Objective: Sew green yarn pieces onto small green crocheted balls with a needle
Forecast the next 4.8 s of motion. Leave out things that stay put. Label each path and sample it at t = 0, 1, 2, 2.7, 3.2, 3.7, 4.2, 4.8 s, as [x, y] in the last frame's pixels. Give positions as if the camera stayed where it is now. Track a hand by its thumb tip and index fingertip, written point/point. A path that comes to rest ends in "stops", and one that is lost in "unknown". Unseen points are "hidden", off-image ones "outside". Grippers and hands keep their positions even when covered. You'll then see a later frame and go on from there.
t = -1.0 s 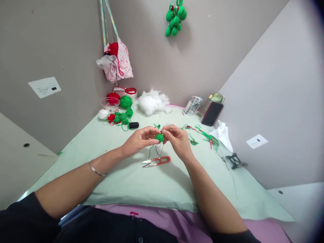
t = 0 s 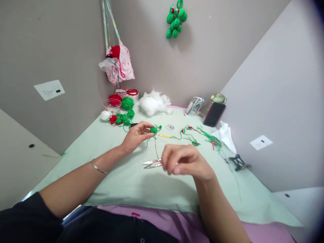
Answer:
small green crocheted ball: [153, 130] [149, 128] [153, 131] [156, 133] [156, 136] [157, 140] [159, 145] [158, 142]
sewing needle with black thread: hidden hidden [158, 139] [157, 138] [163, 135] [168, 133] [174, 130] [217, 112]
left hand: [155, 135]/[153, 128] [150, 130]/[147, 126] [155, 136]/[151, 130] [157, 137]/[152, 133] [158, 139]/[156, 133] [159, 145]/[159, 140] [159, 150]/[163, 144] [157, 146]/[163, 142]
right hand: [171, 174]/[170, 177] [190, 182]/[186, 185] [159, 141]/[158, 144] [159, 140]/[158, 142] [158, 139]/[162, 138] [161, 140]/[159, 141] [177, 128]/[177, 132] [218, 113]/[215, 114]

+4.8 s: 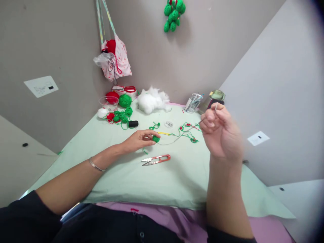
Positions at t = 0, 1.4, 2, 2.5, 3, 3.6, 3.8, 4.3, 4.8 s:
small green crocheted ball: [156, 139] [151, 127] [151, 127] [152, 128] [151, 127] [153, 132] stops
sewing needle with black thread: [216, 107] [156, 133] [155, 132] [156, 132] [154, 132] hidden hidden hidden [160, 132]
left hand: [156, 143]/[161, 139] [151, 129]/[154, 124] [151, 128]/[154, 126] [151, 129]/[153, 126] [150, 128]/[153, 126] [155, 135]/[156, 131] [156, 137]/[156, 133] [154, 136]/[157, 131] [154, 136]/[156, 130]
right hand: [216, 108]/[213, 109] [159, 137]/[158, 139] [158, 135]/[155, 136] [158, 134]/[155, 134] [159, 135]/[154, 133] [157, 135]/[156, 133] [156, 137]/[155, 139] [207, 111]/[204, 115] [165, 132]/[162, 134]

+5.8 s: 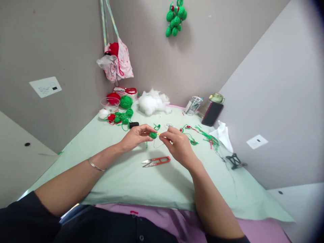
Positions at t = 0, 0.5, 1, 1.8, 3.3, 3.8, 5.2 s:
small green crocheted ball: [153, 136] [155, 136] [154, 136] [153, 134] [154, 138] [152, 131] [151, 129]
left hand: [154, 140]/[156, 133] [155, 141]/[157, 134] [156, 141]/[155, 133] [156, 138]/[157, 131] [155, 142]/[154, 136] [153, 136]/[153, 129] [153, 133]/[151, 126]
right hand: [163, 137]/[160, 140] [161, 137]/[158, 138] [157, 135]/[159, 138] [160, 134]/[160, 134] [200, 123]/[196, 129] [196, 162]/[195, 160] [157, 138]/[156, 140]

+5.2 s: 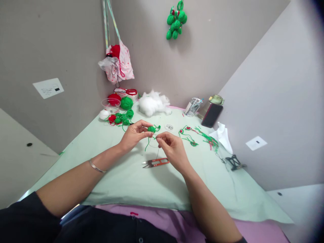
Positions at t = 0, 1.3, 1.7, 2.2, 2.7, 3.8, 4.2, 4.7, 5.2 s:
small green crocheted ball: [151, 130] [153, 134] [154, 138] [154, 142] [155, 140] [154, 136] [155, 137] [152, 135] [154, 133]
sewing needle with black thread: [156, 136] hidden [166, 130] [201, 124] [202, 122] hidden hidden hidden [159, 136]
left hand: [153, 134]/[152, 127] [155, 138]/[156, 132] [156, 141]/[158, 135] [154, 146]/[159, 142] [156, 140]/[159, 136] [157, 140]/[156, 135] [158, 140]/[157, 136] [153, 137]/[156, 133] [155, 134]/[158, 130]
right hand: [158, 139]/[156, 141] [157, 136]/[156, 137] [170, 129]/[169, 131] [204, 123]/[202, 124] [206, 124]/[205, 122] [158, 139]/[157, 141] [158, 137]/[159, 139] [203, 123]/[199, 126] [162, 138]/[159, 141]

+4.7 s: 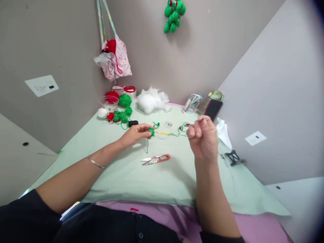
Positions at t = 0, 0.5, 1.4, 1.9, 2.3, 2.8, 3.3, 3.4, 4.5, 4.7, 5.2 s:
small green crocheted ball: [151, 132] [153, 130] [154, 131] [152, 132] [155, 138] [155, 136] [154, 132] [154, 132] [156, 136] [156, 138] [157, 142]
sewing needle with black thread: hidden [158, 132] [156, 134] [161, 131] [166, 128] [179, 124] [159, 133] [159, 133] [160, 136] [160, 137] [162, 140]
left hand: [152, 134]/[155, 130] [154, 131]/[157, 127] [154, 131]/[155, 128] [155, 135]/[155, 130] [157, 141]/[158, 136] [155, 139]/[158, 133] [154, 136]/[155, 129] [154, 136]/[155, 129] [156, 141]/[158, 133] [156, 141]/[160, 134] [155, 144]/[162, 138]
right hand: [203, 118]/[198, 121] [161, 135]/[159, 137] [157, 135]/[157, 138] [156, 135]/[158, 135] [168, 128]/[167, 130] [182, 124]/[180, 125] [164, 133]/[160, 135] [164, 133]/[160, 136] [162, 136]/[161, 137] [162, 137]/[161, 139] [163, 139]/[163, 142]

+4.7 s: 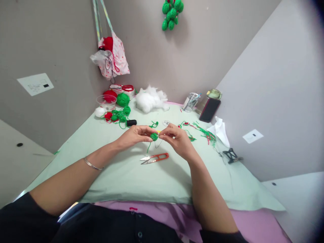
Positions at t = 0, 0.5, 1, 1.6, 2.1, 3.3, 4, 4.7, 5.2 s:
small green crocheted ball: [154, 137] [155, 141] [155, 133] [151, 135] [150, 130] [153, 130] [153, 131] [153, 131] [150, 134]
left hand: [154, 141]/[158, 133] [153, 143]/[160, 137] [154, 136]/[155, 130] [156, 138]/[155, 136] [151, 133]/[151, 127] [153, 133]/[154, 127] [153, 135]/[155, 128] [156, 136]/[156, 130] [154, 138]/[154, 134]
right hand: [160, 136]/[159, 138] [161, 138]/[161, 141] [163, 132]/[161, 131] [156, 135]/[153, 136] [198, 117]/[196, 119] [160, 132]/[159, 133] [162, 133]/[158, 133] [158, 134]/[153, 131] [154, 135]/[152, 135]

